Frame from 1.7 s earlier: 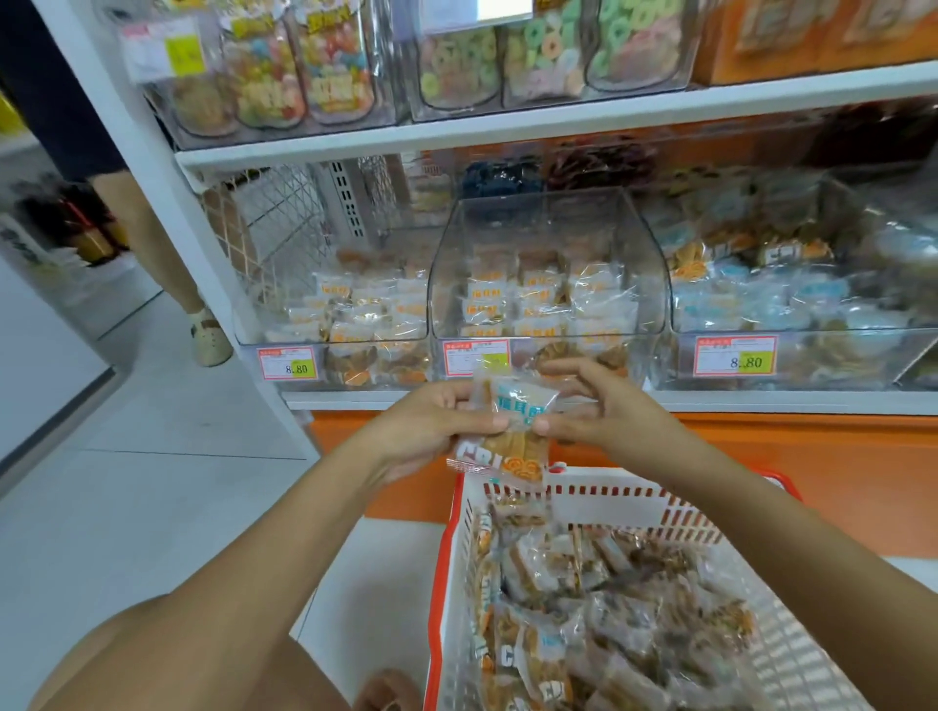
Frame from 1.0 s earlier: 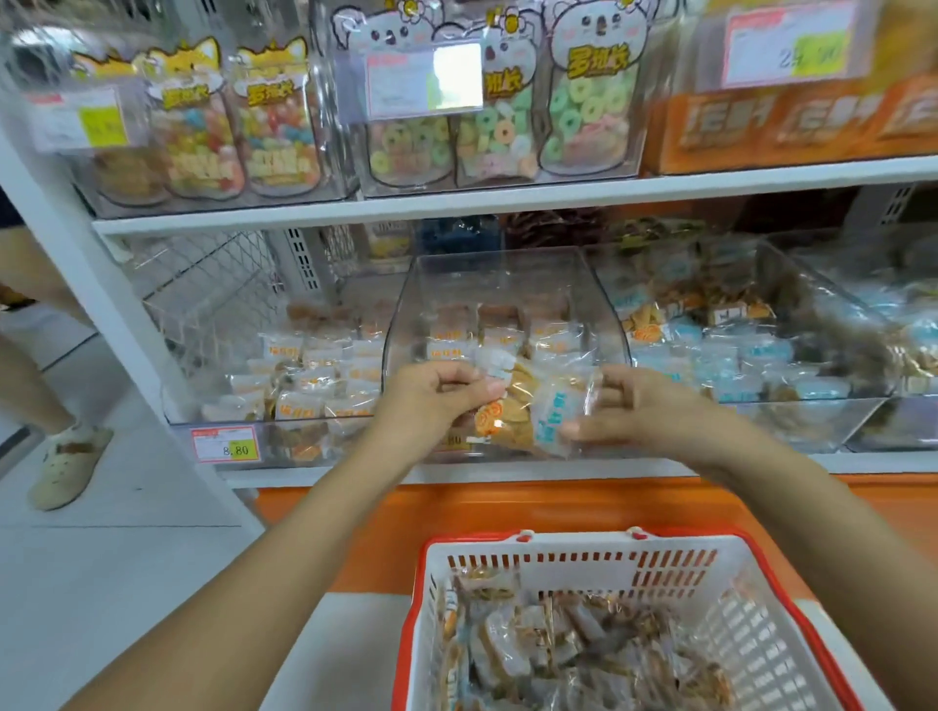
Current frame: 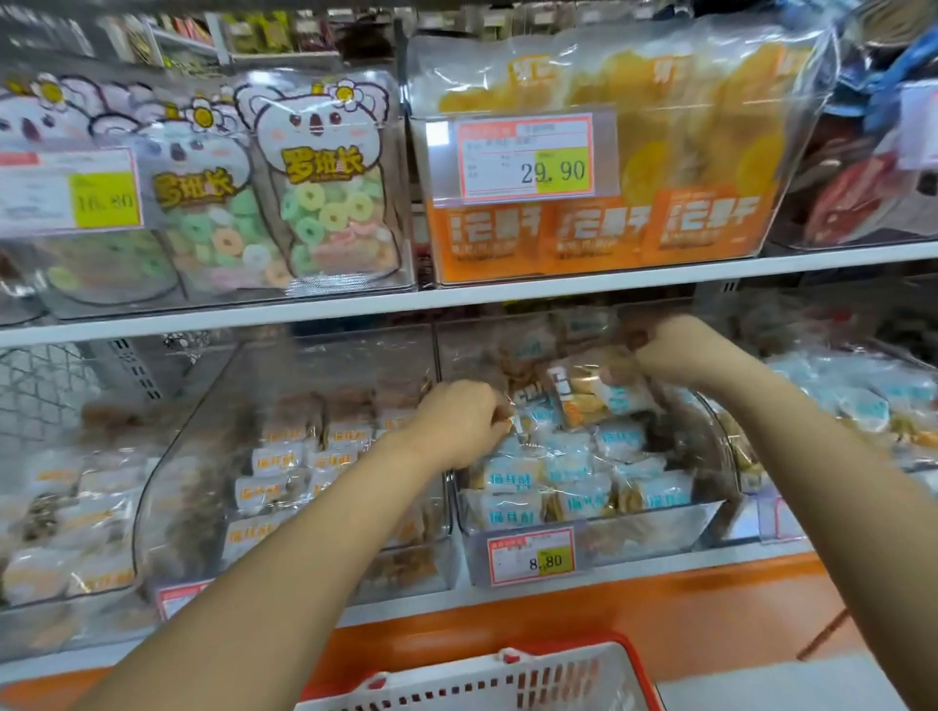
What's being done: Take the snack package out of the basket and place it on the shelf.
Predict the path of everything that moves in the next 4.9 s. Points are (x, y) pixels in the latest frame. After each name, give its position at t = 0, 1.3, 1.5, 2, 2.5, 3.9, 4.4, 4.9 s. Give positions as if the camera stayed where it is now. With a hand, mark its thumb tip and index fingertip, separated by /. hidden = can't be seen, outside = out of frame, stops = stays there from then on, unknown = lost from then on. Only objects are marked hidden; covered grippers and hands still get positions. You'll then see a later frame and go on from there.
blue-label snack packet: (598, 387) (547, 394) stops
blue-label snack packet: hidden hidden hidden hidden outside (600, 400) (616, 400) (616, 400)
left hand: (511, 419)/(505, 415) (415, 636)/(386, 691) outside outside outside (551, 426)/(544, 381) (544, 454)/(538, 454) outside
right hand: (598, 377)/(605, 358) (454, 617)/(507, 671) outside outside outside (630, 385)/(629, 356) (603, 426)/(608, 404) outside

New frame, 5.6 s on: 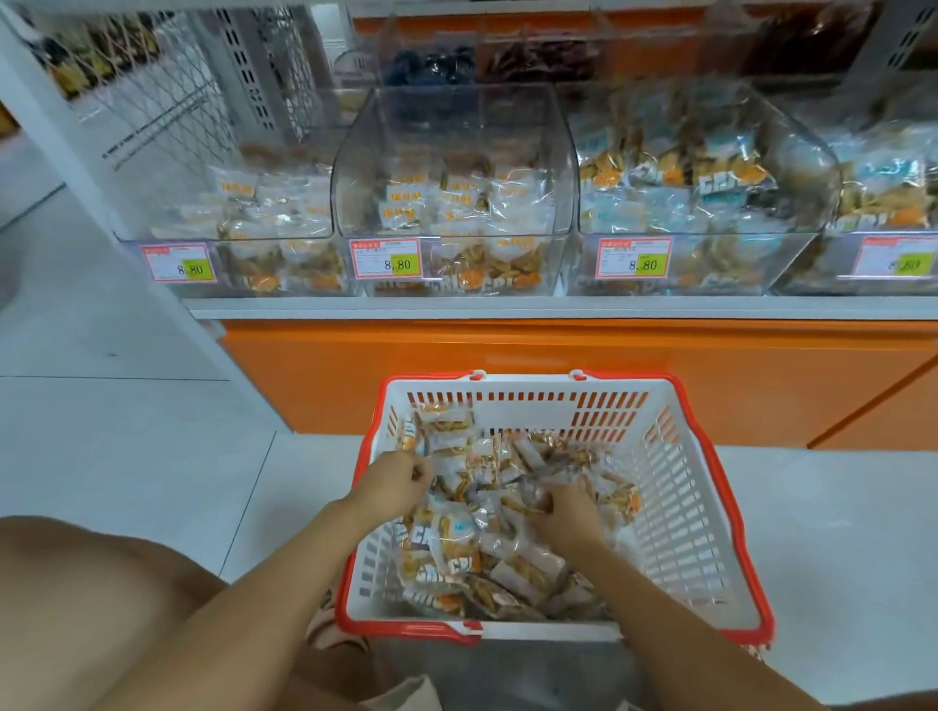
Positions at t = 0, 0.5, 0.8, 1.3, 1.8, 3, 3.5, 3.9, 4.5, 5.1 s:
orange-label snack packet: hidden (476, 349) (483, 321) (458, 158) (399, 226) stops
blue-label snack packet: hidden hidden hidden hidden hidden (471, 419) (649, 206) (742, 133) (663, 160) (663, 160)
left hand: (426, 472)/(423, 489) (445, 329)/(471, 344) (474, 284)/(488, 281) (368, 171)/(354, 138) (354, 212)/(364, 192) (491, 446)/(492, 445) (606, 225)/(628, 243) (670, 150)/(679, 146) (651, 159)/(651, 168) (429, 446)/(427, 442)
right hand: (547, 515)/(545, 516) (483, 408)/(498, 401) (485, 319)/(491, 301) (458, 173)/(472, 170) (408, 243)/(438, 239) (456, 386)/(467, 416) (707, 164)/(686, 217) (790, 77)/(776, 120) (701, 114)/(720, 121) (557, 480)/(555, 470)

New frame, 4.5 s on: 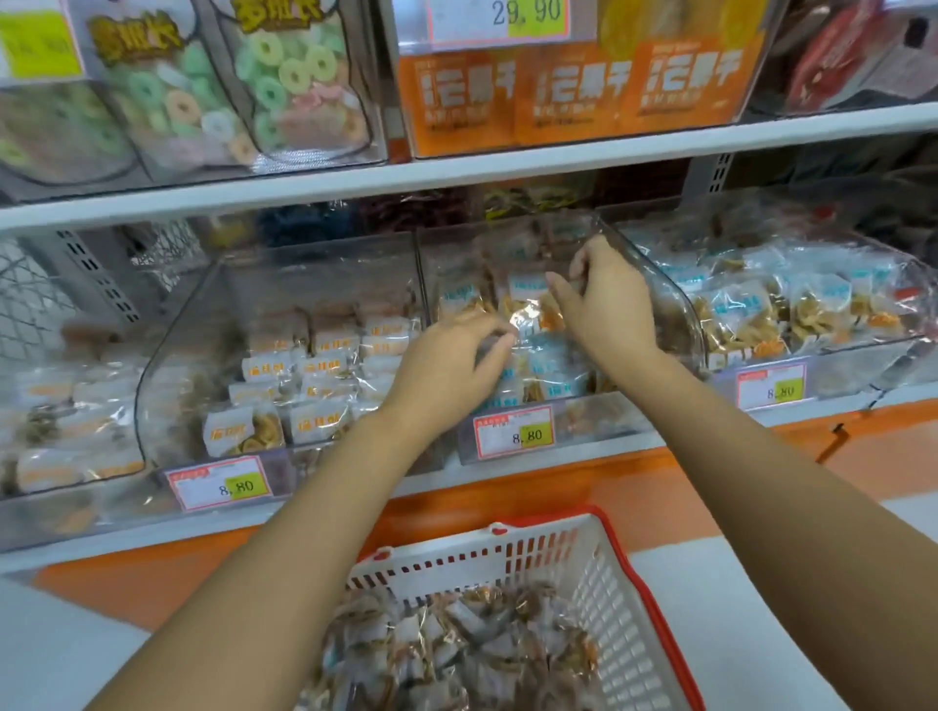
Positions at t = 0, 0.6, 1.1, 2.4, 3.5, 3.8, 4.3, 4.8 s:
orange-label snack packet: hidden hidden hidden (337, 382) (306, 429) stops
blue-label snack packet: hidden hidden hidden hidden hidden hidden (402, 615) (529, 400)
left hand: (509, 332)/(514, 333) (322, 687)/(323, 673) (377, 689)/(381, 698) (269, 403)/(269, 398) (253, 542)/(227, 589) outside (414, 647)/(410, 626) (536, 412)/(527, 380)
right hand: (553, 270)/(574, 275) (497, 664)/(496, 643) (462, 668)/(475, 676) (337, 391)/(347, 349) (339, 644)/(346, 639) outside/(312, 694) (402, 563)/(421, 594) (574, 427)/(571, 436)

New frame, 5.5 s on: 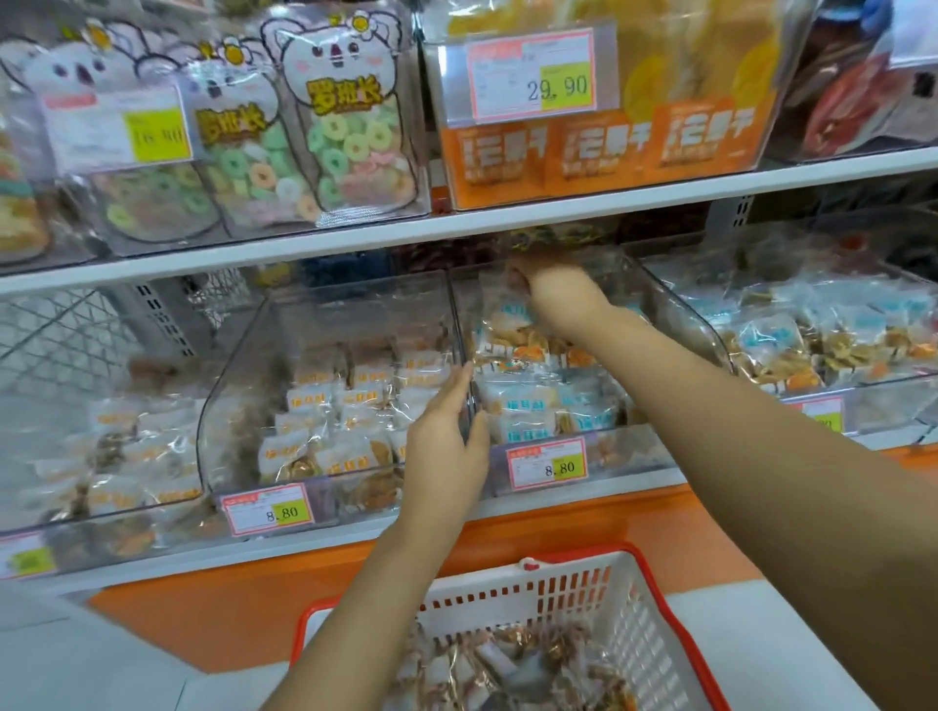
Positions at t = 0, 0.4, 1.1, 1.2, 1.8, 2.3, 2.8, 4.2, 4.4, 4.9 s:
blue-label snack packet: (513, 325) (498, 344) (505, 336) stops
blue-label snack packet: hidden hidden hidden hidden (410, 657) (451, 590) (646, 312) (638, 343) stops
blue-label snack packet: hidden hidden hidden hidden hidden hidden hidden hidden (405, 673) (442, 592)
left hand: (483, 409)/(468, 353) (478, 411)/(467, 353) outside outside (408, 674)/(423, 646) (467, 598)/(425, 541) (562, 368)/(556, 328) outside (399, 648)/(431, 646) (472, 612)/(425, 542)
right hand: (533, 281)/(513, 272) (510, 304)/(499, 297) outside outside (478, 648)/outside (446, 635)/(430, 547) (646, 326)/(676, 296) outside (445, 680)/(435, 698) (431, 588)/(425, 537)

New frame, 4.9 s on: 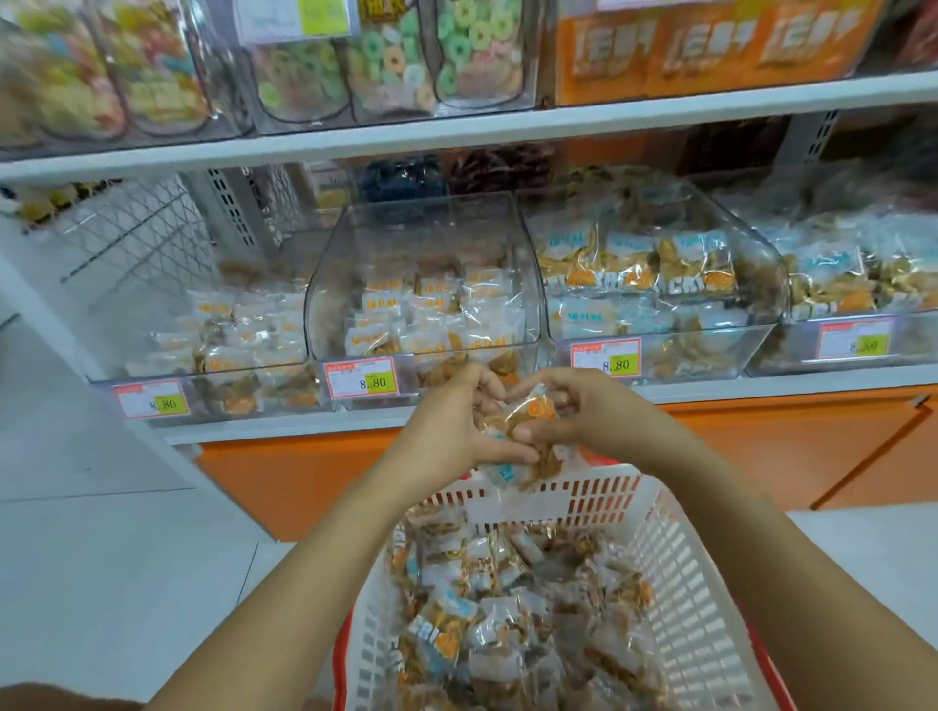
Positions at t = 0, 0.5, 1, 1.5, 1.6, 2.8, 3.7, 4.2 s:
blue-label snack packet: (519, 437) (590, 245) (571, 273) stops
blue-label snack packet: hidden hidden hidden hidden hidden (666, 267) (641, 271) (641, 271)
left hand: (542, 456)/(505, 400) (549, 286)/(557, 274) (497, 399)/(491, 421) outside/(422, 700) outside/(421, 701) (548, 343)/(549, 318) (506, 458)/(488, 490) (460, 597)/(453, 614)
right hand: (510, 434)/(505, 396) (591, 244)/(631, 250) (561, 315)/(588, 341) outside outside (653, 260)/(659, 271) (558, 489)/(582, 504) (564, 608)/(582, 612)

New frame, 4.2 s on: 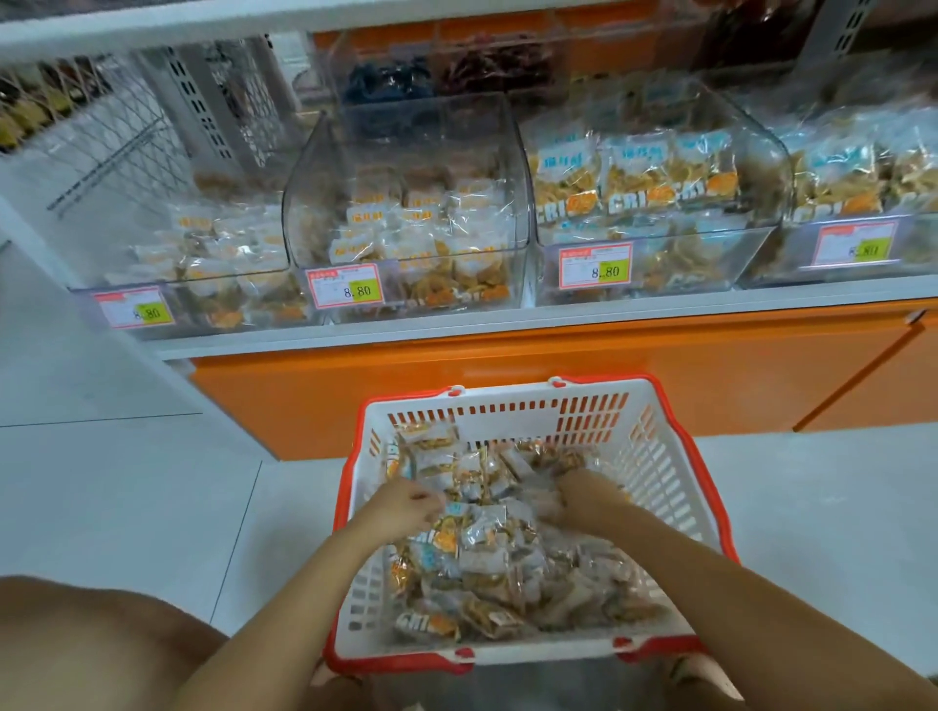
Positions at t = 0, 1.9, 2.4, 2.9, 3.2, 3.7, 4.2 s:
orange-label snack packet: hidden (392, 144) (371, 131) stops
blue-label snack packet: hidden hidden hidden hidden hidden (427, 524) (483, 378)
left hand: (449, 500)/(443, 515) (301, 199)/(312, 187) (299, 215)/(288, 170) (355, 457)/(359, 444) (341, 488)/(359, 450) (384, 511)/(398, 496) (498, 406)/(486, 395)
right hand: (547, 511)/(563, 512) (388, 119)/(404, 129) (378, 143)/(379, 137) (431, 495)/(454, 445) (443, 561)/(461, 503) (428, 516)/(448, 521) (505, 338)/(513, 357)

